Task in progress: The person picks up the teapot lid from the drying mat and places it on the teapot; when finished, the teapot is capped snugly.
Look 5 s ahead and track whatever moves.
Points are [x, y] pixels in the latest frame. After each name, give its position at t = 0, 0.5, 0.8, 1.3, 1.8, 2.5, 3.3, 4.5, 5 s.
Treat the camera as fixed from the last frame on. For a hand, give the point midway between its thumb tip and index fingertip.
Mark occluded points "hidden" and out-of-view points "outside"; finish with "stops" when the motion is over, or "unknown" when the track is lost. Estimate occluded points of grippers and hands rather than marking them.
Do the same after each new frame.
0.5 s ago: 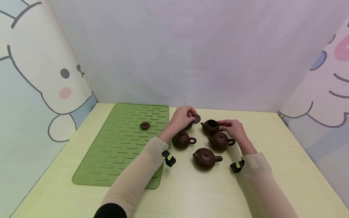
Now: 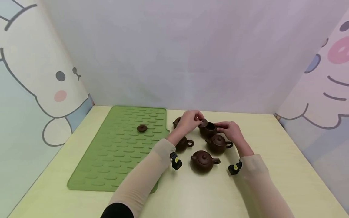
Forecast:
round brown clay teapot lid: [203, 124] [207, 124] [210, 126] [211, 126] [211, 127] [209, 126] [209, 126] hidden hidden
left hand: [204, 121] [208, 122] [210, 123] [212, 124] [213, 125] [205, 119] [182, 114] [143, 121] [140, 126]
right hand: [217, 127] [217, 127] [217, 127] [217, 127] [217, 127] [218, 122] [208, 118] [199, 121] [197, 121]

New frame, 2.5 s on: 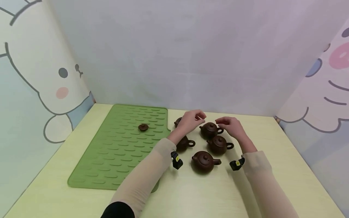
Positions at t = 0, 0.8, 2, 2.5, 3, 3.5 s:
left hand: [207, 120] [184, 114] [145, 120] [142, 125] [142, 126] [147, 124]
right hand: [219, 123] [210, 119] [200, 121] [198, 122] stops

